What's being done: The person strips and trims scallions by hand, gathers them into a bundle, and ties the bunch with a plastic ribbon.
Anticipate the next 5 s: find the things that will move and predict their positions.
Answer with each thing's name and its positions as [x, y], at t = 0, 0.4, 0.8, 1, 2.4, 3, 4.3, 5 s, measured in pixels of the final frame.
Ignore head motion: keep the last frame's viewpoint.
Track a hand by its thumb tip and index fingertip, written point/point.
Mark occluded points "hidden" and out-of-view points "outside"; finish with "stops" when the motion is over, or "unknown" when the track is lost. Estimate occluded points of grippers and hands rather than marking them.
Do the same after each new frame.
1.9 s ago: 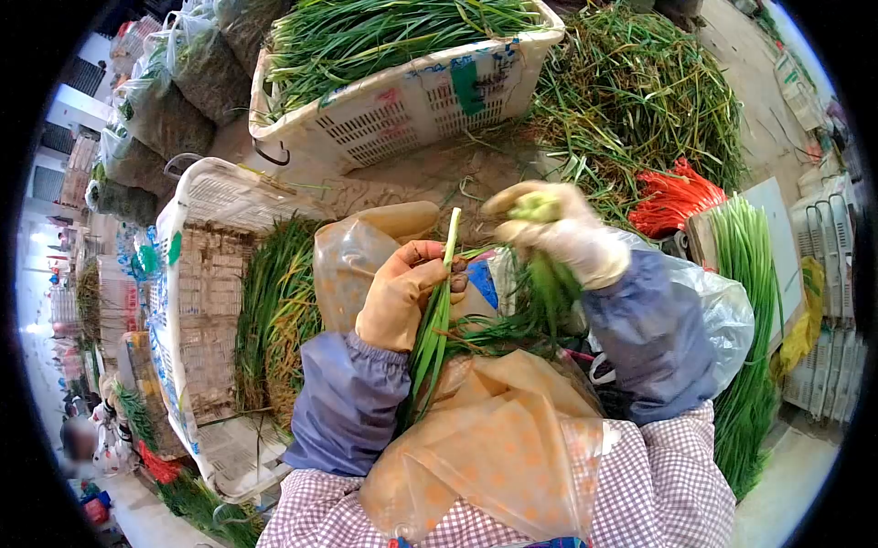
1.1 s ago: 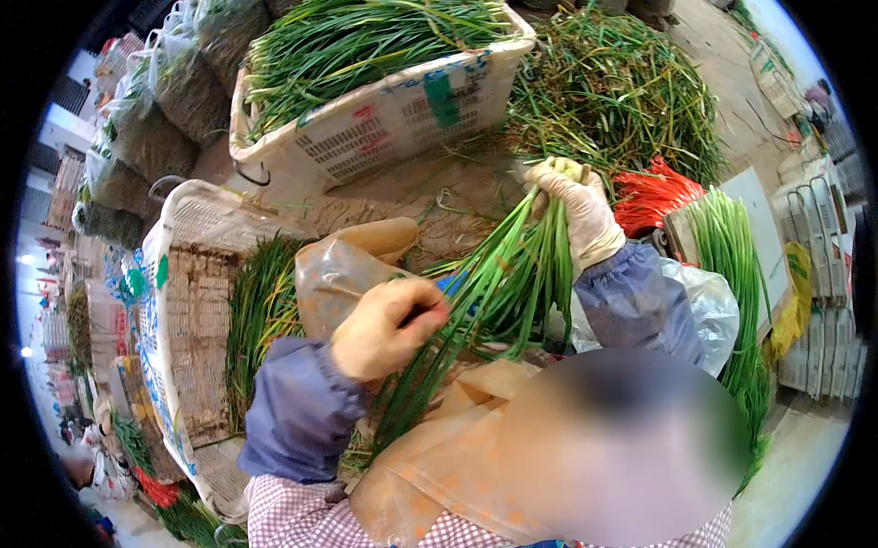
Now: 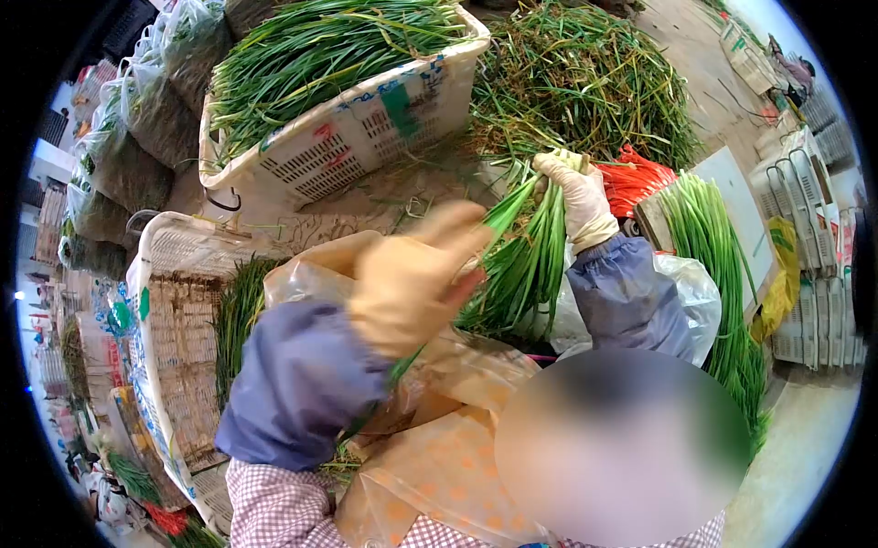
large bunch of scallions: [528, 253] [554, 240] [560, 230] [577, 235] [629, 250] [622, 258] [591, 224] [628, 235]
left hand: [466, 257]/[480, 228] [389, 279]/[385, 279] [487, 209]/[487, 198] [554, 221]/[566, 194] [413, 246]/[408, 251] [544, 223]/[548, 180] [525, 247]/[534, 224] [357, 234]/[355, 226]
right hand: [543, 156]/[543, 162] [615, 135]/[621, 141] [616, 134]/[616, 139] [592, 141]/[592, 145] [815, 243]/[797, 239] [772, 189]/[759, 193] [711, 123]/[701, 131] [765, 207]/[767, 194]

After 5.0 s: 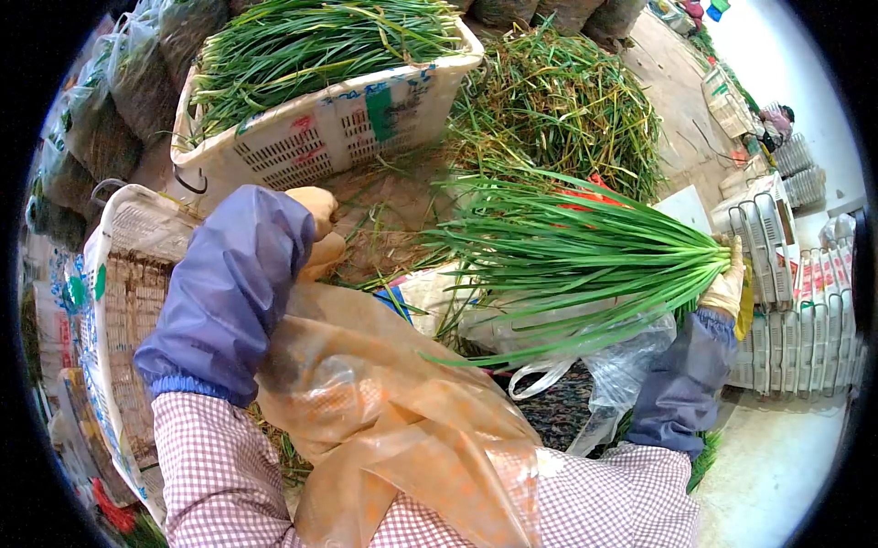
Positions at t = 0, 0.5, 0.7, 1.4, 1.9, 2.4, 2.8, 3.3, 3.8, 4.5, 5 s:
large bunch of scallions: [590, 260] [578, 254] [579, 248] [482, 200] [380, 262] [380, 285] [459, 283] [590, 243] [740, 319] [662, 288] [659, 286]
red plastic ribbon: hidden hidden hidden hidden hidden hidden hidden hidden [663, 285] [641, 281] [643, 295]
left hand: [325, 233]/[323, 225] [402, 204]/[397, 200] [493, 276]/[492, 264] [507, 232]/[476, 112] [300, 173]/[290, 125] [193, 211]/[200, 143] [424, 205]/[406, 87] [701, 272]/[673, 208] [656, 271]/[640, 270] [659, 236]/[661, 240] [664, 269]/[645, 268]
right hand: [726, 245]/[730, 233] [727, 245]/[720, 234] [725, 237]/[711, 229] [467, 111]/[491, 101] [444, 140]/[429, 103] [551, 303]/[531, 264] [510, 316]/[526, 136] [604, 345]/[591, 275] [745, 348]/[766, 314] [673, 301]/[708, 269] [660, 300]/[702, 266]

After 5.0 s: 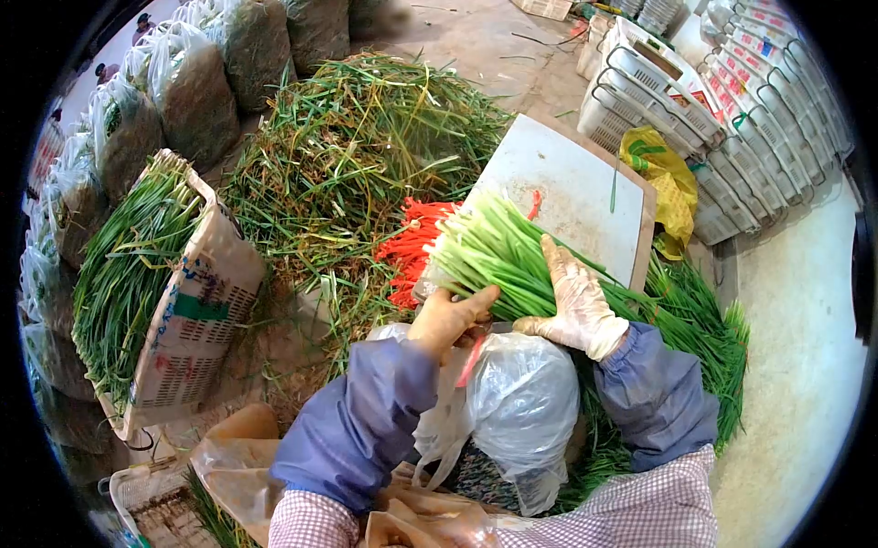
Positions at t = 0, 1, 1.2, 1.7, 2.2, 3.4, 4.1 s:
small handful of scallions: hidden hidden hidden hidden [554, 269] [653, 188] [618, 208]
red plastic ribbon: [471, 359] [505, 328] stops
left hand: [495, 292]/[480, 296] [447, 308]/[446, 315] [445, 293]/[445, 297] [497, 273]/[494, 265] [513, 267]/[514, 254] [546, 264]/[549, 246] [483, 330]/[492, 314]
right hand: [521, 322]/[558, 233] [572, 232]/[565, 217] [533, 221]/[547, 184] [512, 244]/[511, 224] [495, 239]/[502, 206] [569, 142]/[562, 136] [560, 279]/[552, 256]

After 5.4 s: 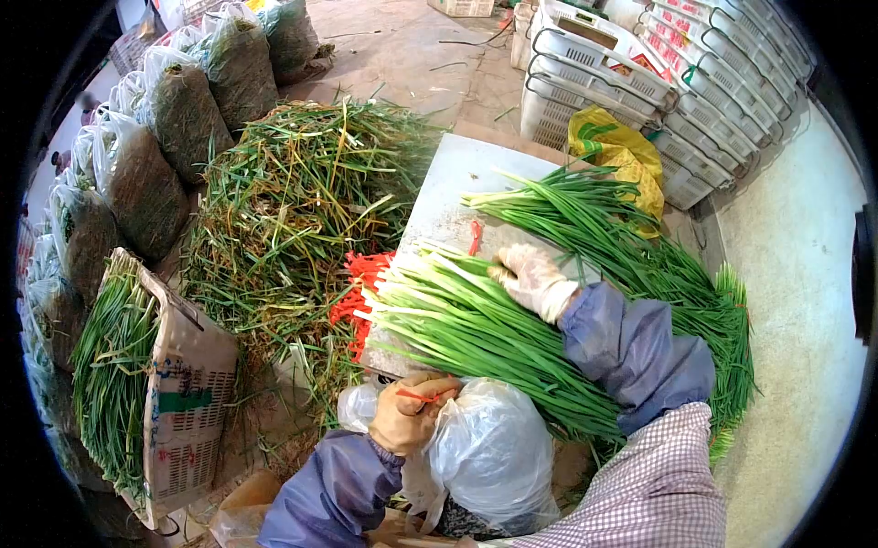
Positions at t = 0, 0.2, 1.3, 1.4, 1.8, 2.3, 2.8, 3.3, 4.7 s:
red plastic ribbon: [428, 396] [426, 397] [472, 379] [496, 379] [498, 302] [494, 295] [492, 297] [477, 340] [483, 348]
left hand: [451, 395]/[456, 385] [449, 396]/[457, 386] [465, 393]/[470, 379] [478, 384]/[481, 370] [489, 320]/[486, 318] [482, 309]/[475, 311] [485, 308]/[478, 310] [407, 282]/[408, 270] [309, 271]/[332, 250]
right hand: [493, 270]/[500, 265] [489, 275]/[494, 275] [498, 265]/[497, 263] [493, 274]/[491, 273] [495, 295]/[485, 293] [493, 295]/[485, 293] [492, 300]/[484, 300] [485, 339]/[486, 331] [501, 362]/[505, 355]

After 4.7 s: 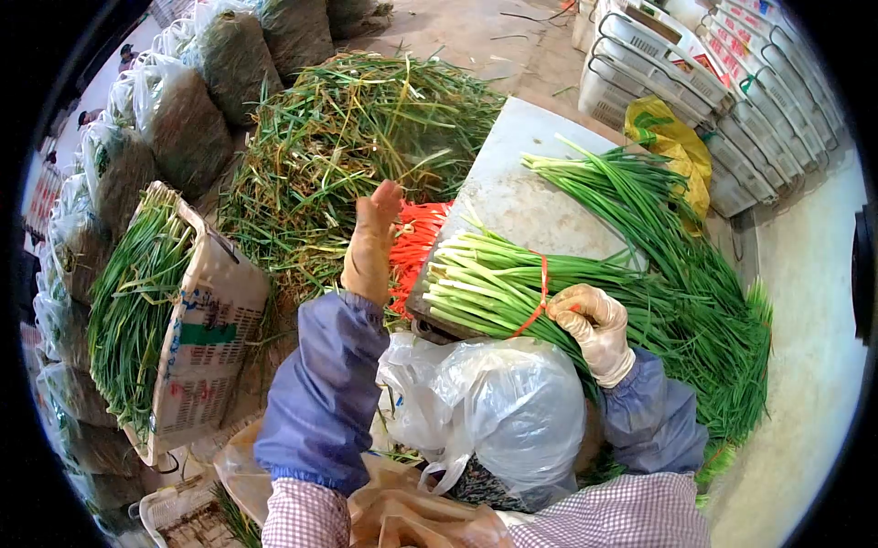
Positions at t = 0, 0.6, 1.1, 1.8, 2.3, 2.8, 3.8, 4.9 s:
large bunch of scallions: [549, 290] [564, 299] [563, 298] [574, 310] [584, 292] [611, 306] [614, 222] [617, 290]
red plastic ribbon: [543, 299] [559, 308] [554, 307] [564, 296] [557, 316] [547, 347] hidden hidden
left hand: [372, 202]/[395, 187] [500, 277]/[496, 272] [508, 253]/[523, 252] [534, 309]/[564, 261] [530, 308]/[539, 245] [550, 339]/[571, 264] [535, 332]/[521, 202] [534, 300]/[548, 238]
right hand: [555, 318]/[559, 312] [584, 298]/[593, 297] [565, 326]/[575, 321] [600, 276]/[605, 273] [587, 365]/[579, 368] [532, 358]/[529, 359] [595, 292]/[589, 263] [597, 295]/[575, 334]

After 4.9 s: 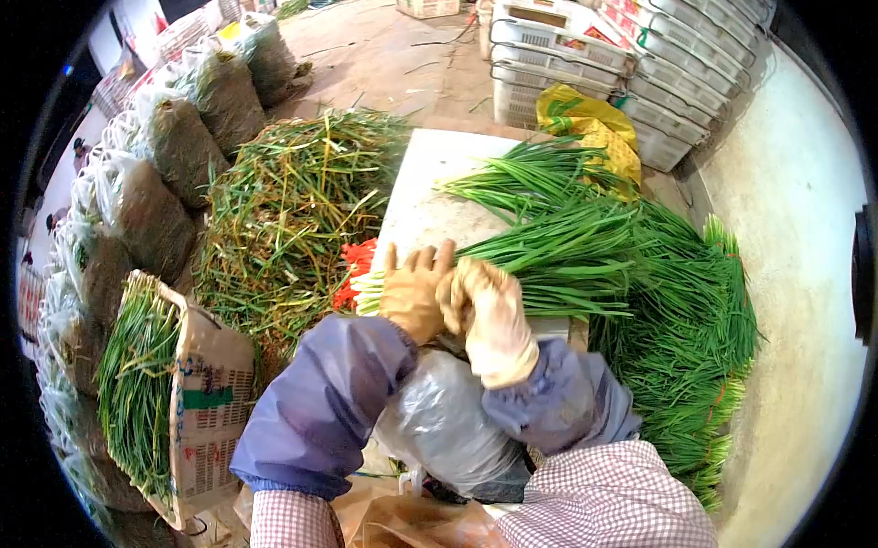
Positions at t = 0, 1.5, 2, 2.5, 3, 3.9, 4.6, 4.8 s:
large bunch of scallions: [528, 267] [218, 486] [248, 516] [257, 517] [265, 503] [270, 501] [257, 517] [264, 513]
red plastic ribbon: hidden [227, 475] [253, 521] [264, 506] [265, 509] [267, 505] hidden hidden
left hand: [453, 296]/[449, 241] [232, 498]/[206, 459] [259, 522]/[221, 485] [266, 521]/[233, 491] [271, 502]/[239, 487] [276, 502]/[244, 487] [255, 502]/[239, 497] [259, 496]/[247, 492]
right hand: [467, 270]/[458, 306] [252, 511]/[192, 452] [208, 538]/[187, 527] [195, 440]/[192, 435] [248, 505]/[249, 498] [269, 506]/[258, 499] [242, 525]/[217, 509] [241, 519]/[213, 502]

